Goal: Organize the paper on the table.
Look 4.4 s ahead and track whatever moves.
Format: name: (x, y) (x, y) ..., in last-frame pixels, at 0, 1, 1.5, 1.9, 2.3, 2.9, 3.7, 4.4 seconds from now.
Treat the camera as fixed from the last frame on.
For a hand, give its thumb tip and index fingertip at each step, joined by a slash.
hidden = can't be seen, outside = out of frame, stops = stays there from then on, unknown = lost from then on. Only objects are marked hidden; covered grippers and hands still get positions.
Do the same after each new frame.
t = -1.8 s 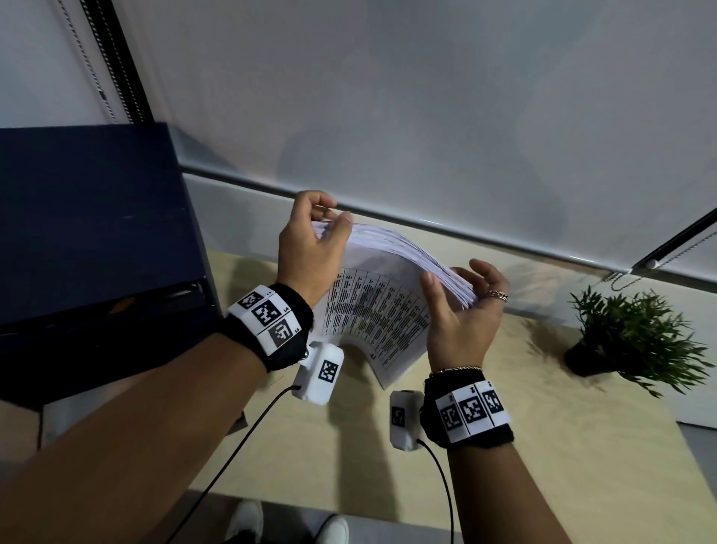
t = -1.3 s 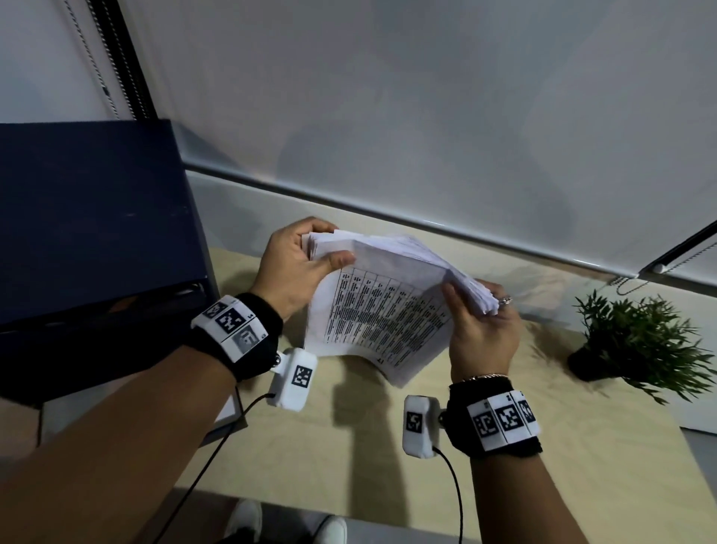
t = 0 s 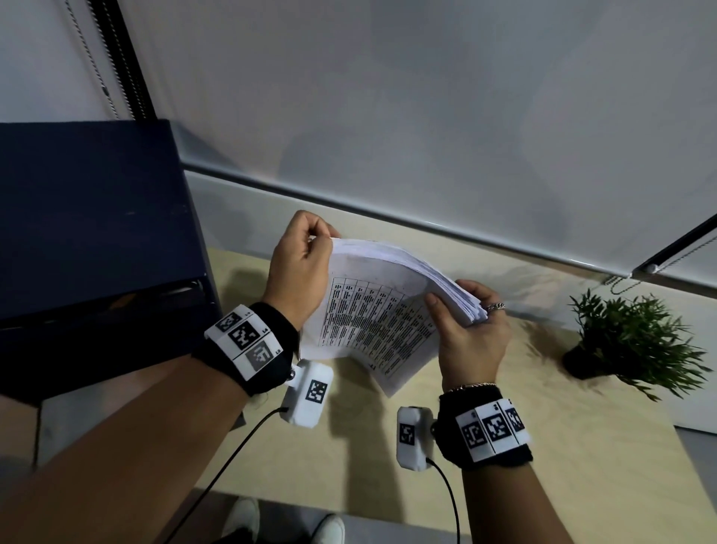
stack of printed white paper: (379, 308) (380, 310) (380, 314) (378, 289) (396, 299) (375, 328) (378, 337) (374, 326)
left hand: (327, 237)/(330, 240) (366, 261)/(354, 232) (371, 279)/(368, 228) (358, 238)/(359, 222) (319, 252)/(318, 244) (315, 278)/(317, 280) (338, 298)/(332, 287) (323, 308)/(301, 296)
right hand: (431, 298)/(461, 285) (428, 301)/(453, 285) (431, 301)/(435, 289) (443, 302)/(525, 290) (467, 329)/(476, 326) (461, 343)/(466, 339) (443, 351)/(452, 340) (432, 349)/(457, 338)

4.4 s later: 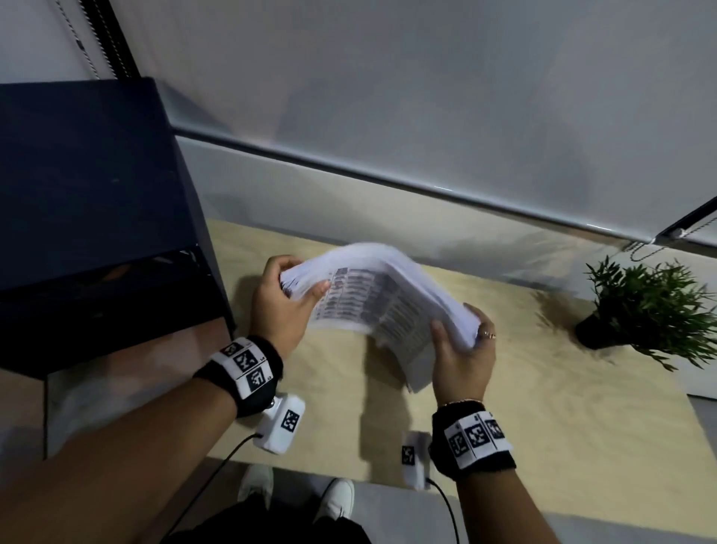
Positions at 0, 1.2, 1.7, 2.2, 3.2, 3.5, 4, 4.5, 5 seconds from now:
stack of printed white paper: (379, 297) (369, 297) (372, 300) (376, 311) (377, 284) (378, 284) (377, 284) (386, 286) (382, 270)
left hand: (324, 279)/(301, 266) (306, 248)/(310, 236) (334, 277)/(331, 230) (347, 293)/(344, 263) (343, 287)/(328, 254) (336, 236)/(323, 217) (314, 202)/(327, 199) (357, 236)/(318, 175) (333, 219)/(334, 199)
right hand: (440, 320)/(465, 308) (432, 310)/(447, 280) (421, 314)/(446, 272) (437, 329)/(435, 317) (406, 310)/(431, 288) (439, 266)/(473, 249) (472, 254)/(474, 237) (421, 292)/(431, 284) (447, 291)/(537, 280)

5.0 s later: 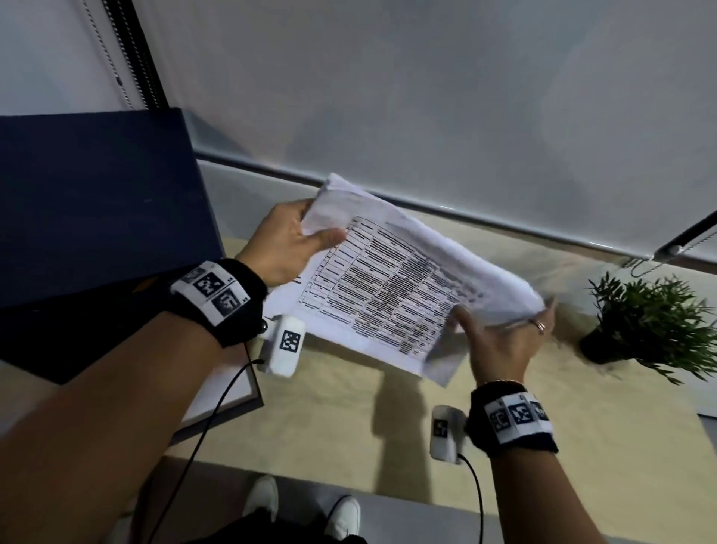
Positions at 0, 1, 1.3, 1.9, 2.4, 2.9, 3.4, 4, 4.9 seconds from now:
stack of printed white paper: (392, 283) (383, 324) (383, 321) (385, 323) (384, 327) (392, 322) (387, 305) stops
left hand: (348, 235)/(348, 217) (314, 276)/(321, 276) (342, 288)/(335, 264) (341, 300)/(341, 270) (338, 295)/(334, 278) (331, 298)/(323, 285) (331, 306)/(320, 295) (327, 298)/(308, 286) (316, 276)/(312, 269)
right hand: (454, 303)/(539, 293) (473, 335)/(473, 330) (444, 345)/(465, 314) (452, 357)/(469, 317) (443, 348)/(479, 293) (455, 347)/(472, 333) (441, 345)/(454, 337) (486, 333)/(480, 323) (450, 339)/(471, 313)

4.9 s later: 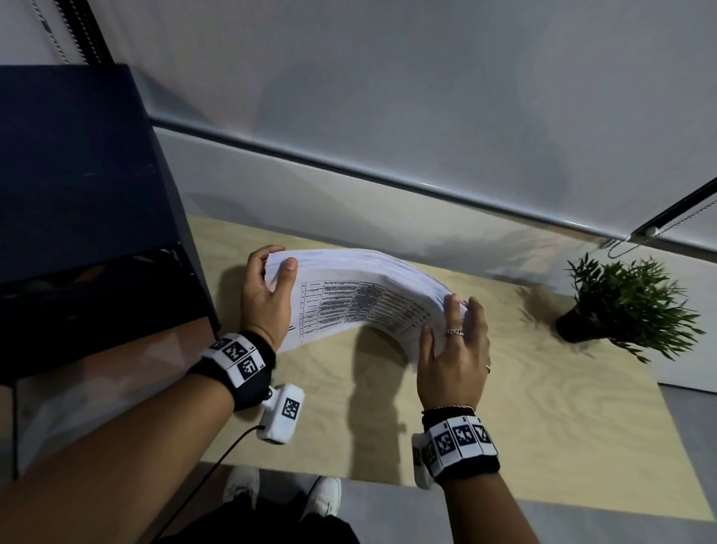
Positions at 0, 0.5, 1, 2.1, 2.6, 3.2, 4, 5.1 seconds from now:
stack of printed white paper: (362, 296) (373, 292) (357, 361) (380, 317) (387, 309) (382, 320) (356, 374) (377, 308)
left hand: (289, 261)/(285, 252) (298, 278)/(289, 265) (305, 307)/(286, 308) (319, 292)/(302, 264) (317, 286)/(304, 278) (313, 305)/(301, 287) (356, 303)/(348, 289) (331, 293)/(323, 285)
right hand: (431, 326)/(453, 299) (431, 323)/(457, 305) (424, 361)/(451, 346) (440, 343)/(456, 333) (452, 341)/(469, 330) (458, 336)/(474, 329) (389, 338)/(398, 334) (421, 322)/(421, 317)

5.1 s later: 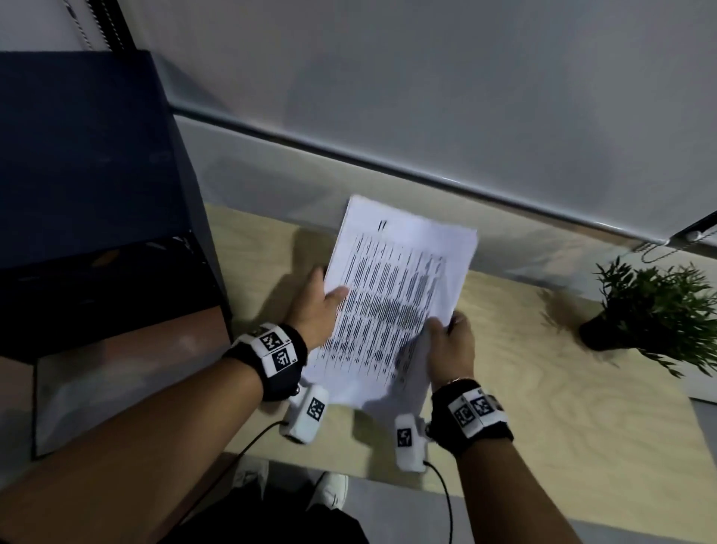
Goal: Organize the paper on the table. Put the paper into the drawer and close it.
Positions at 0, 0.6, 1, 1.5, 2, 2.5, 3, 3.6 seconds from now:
stack of printed white paper: (390, 305) (399, 288) (398, 295) (399, 290) (374, 315) (349, 349) (340, 330) (205, 463)
left hand: (344, 288)/(336, 280) (355, 288)/(340, 249) (361, 270)/(357, 245) (359, 281)/(357, 255) (355, 283)/(336, 274) (312, 322)/(302, 334) (290, 312)/(281, 303) (116, 451)/(114, 472)
right hand: (435, 322)/(435, 317) (423, 302)/(447, 286) (439, 289)/(484, 260) (438, 297)/(464, 279) (415, 308)/(431, 301) (393, 362)/(393, 362) (392, 357)/(388, 357) (280, 443)/(266, 440)

